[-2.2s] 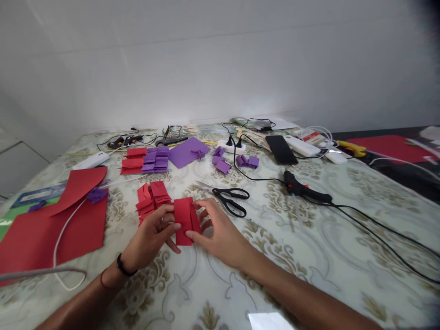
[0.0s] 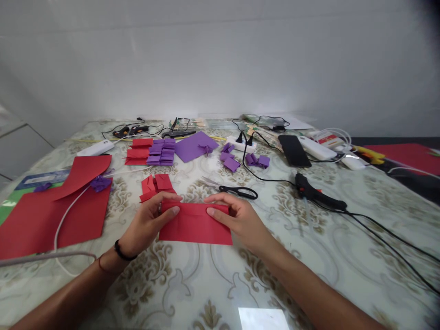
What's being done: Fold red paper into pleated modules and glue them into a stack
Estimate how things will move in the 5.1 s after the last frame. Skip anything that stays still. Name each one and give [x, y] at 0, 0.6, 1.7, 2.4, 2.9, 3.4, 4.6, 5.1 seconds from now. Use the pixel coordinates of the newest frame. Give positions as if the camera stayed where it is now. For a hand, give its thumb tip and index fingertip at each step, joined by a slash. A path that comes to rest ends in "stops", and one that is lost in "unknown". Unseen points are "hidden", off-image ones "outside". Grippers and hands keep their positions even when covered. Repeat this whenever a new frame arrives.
small red paper rectangle: [195, 224] [195, 242] [195, 249] [194, 252] [193, 252] [194, 233] [194, 244] [193, 235]
left hand: [180, 208]/[181, 202] [186, 218]/[187, 209] [190, 236]/[192, 229] [194, 240]/[181, 247] [192, 240]/[177, 247] [185, 218]/[181, 230] [189, 229]/[182, 240] [186, 217]/[190, 216]
right hand: [206, 209]/[203, 204] [197, 231]/[204, 239] [197, 234]/[194, 233] [198, 227]/[196, 228] [200, 226]/[196, 226] [205, 214]/[202, 214] [198, 229]/[197, 230] [199, 224]/[196, 216]

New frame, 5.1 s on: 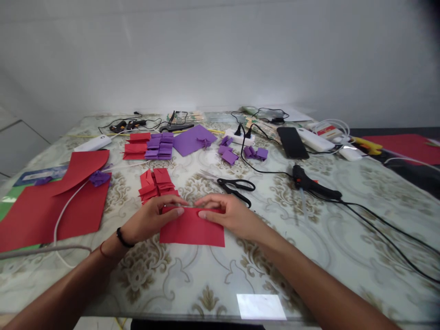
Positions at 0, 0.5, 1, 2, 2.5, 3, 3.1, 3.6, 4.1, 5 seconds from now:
small red paper rectangle: [192, 226] [194, 224] [193, 219] [195, 235] [194, 211] [195, 216] [195, 216] [194, 217] [193, 228] [190, 215]
left hand: [185, 209]/[188, 208] [186, 216]/[186, 205] [181, 211]/[187, 205] [182, 212]/[193, 211] [176, 201]/[180, 200] [179, 206]/[186, 201] [175, 206]/[184, 203] [181, 206]/[184, 196] [188, 216]/[192, 208] [184, 212]/[188, 207]
right hand: [197, 215]/[194, 208] [201, 208]/[198, 207] [212, 213]/[196, 203] [194, 220]/[195, 230] [202, 212]/[197, 196] [205, 204]/[196, 199] [209, 205]/[198, 202] [203, 205]/[196, 197] [198, 215]/[192, 212] [198, 214]/[191, 208]

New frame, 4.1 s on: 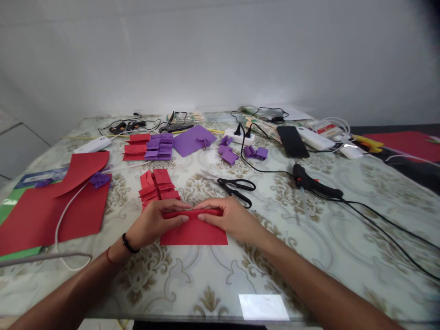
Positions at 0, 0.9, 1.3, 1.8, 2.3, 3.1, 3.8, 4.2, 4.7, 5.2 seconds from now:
small red paper rectangle: [194, 228] [191, 215] [189, 209] [187, 202] [184, 206] [187, 221] [190, 216] [196, 227] [196, 224] [198, 230]
left hand: [188, 217]/[193, 208] [184, 212]/[188, 207] [182, 210]/[183, 204] [178, 202]/[177, 190] [175, 198]/[176, 200] [187, 221]/[196, 219] [181, 204]/[174, 182] [185, 211]/[184, 207] [183, 207]/[189, 203] [185, 216]/[189, 210]
right hand: [198, 216]/[192, 213] [199, 214]/[192, 208] [202, 206]/[197, 203] [205, 200]/[201, 193] [196, 216]/[196, 215] [192, 226]/[189, 215] [197, 211]/[194, 207] [197, 214]/[195, 212] [200, 211]/[192, 206] [199, 215]/[190, 210]

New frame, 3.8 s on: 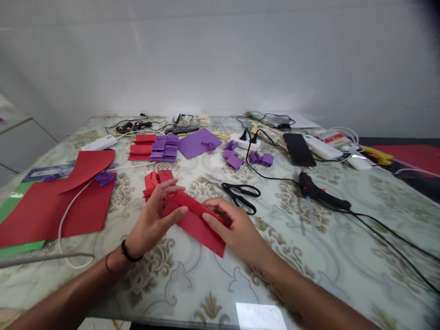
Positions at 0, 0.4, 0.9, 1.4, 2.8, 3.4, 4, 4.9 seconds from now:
small red paper rectangle: [195, 219] [200, 230] [201, 227] [202, 234] [191, 241] [187, 244] [186, 251] [185, 254]
left hand: [187, 207]/[180, 183] [190, 214]/[188, 209] [188, 210]/[193, 205] [190, 219]/[194, 213] [195, 231]/[180, 237] [195, 224]/[185, 235] [197, 225]/[180, 239] [197, 227]/[179, 239]
right hand: [202, 214]/[199, 210] [202, 217]/[199, 215] [204, 214]/[196, 209] [204, 218]/[194, 213] [210, 211]/[199, 210] [202, 225]/[194, 216] [199, 224]/[204, 235] [200, 223]/[206, 235]

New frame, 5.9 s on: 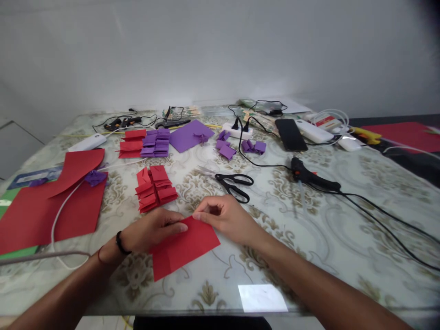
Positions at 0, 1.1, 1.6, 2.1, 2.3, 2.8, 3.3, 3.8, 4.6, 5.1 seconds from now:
small red paper rectangle: [183, 247] [178, 207] [176, 215] [179, 223] [177, 227] [178, 233] [180, 234] [183, 241] [202, 255] [184, 228]
left hand: [189, 225]/[169, 233] [170, 192]/[171, 187] unknown
right hand: [194, 215]/[196, 221] [197, 213]/[202, 222] [185, 219]/[195, 228] [186, 216]/[200, 226] [187, 214]/[200, 224] [192, 203]/[202, 216] [193, 203]/[202, 216] [188, 213]/[200, 223] [188, 224]/[192, 230] [198, 213]/[203, 218]

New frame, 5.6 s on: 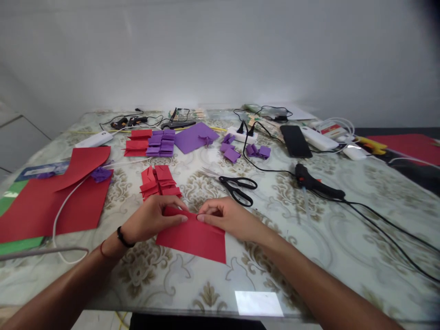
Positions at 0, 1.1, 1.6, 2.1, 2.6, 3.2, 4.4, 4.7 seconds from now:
small red paper rectangle: [193, 236] [187, 238] [184, 244] [184, 262] [174, 248] [188, 227] [189, 227] [193, 236]
left hand: [187, 217]/[188, 214] [185, 225]/[179, 231] [186, 229]/[175, 237] [188, 237]/[170, 242] [184, 224]/[162, 229] [190, 217]/[178, 225] [200, 224]/[198, 228] [200, 226]/[195, 236]
right hand: [196, 217]/[199, 222] [197, 222]/[204, 228] [195, 227]/[202, 233] [197, 237]/[196, 239] [215, 219]/[214, 220] [199, 239]/[194, 231] [196, 211]/[200, 195] [193, 209]/[207, 221]

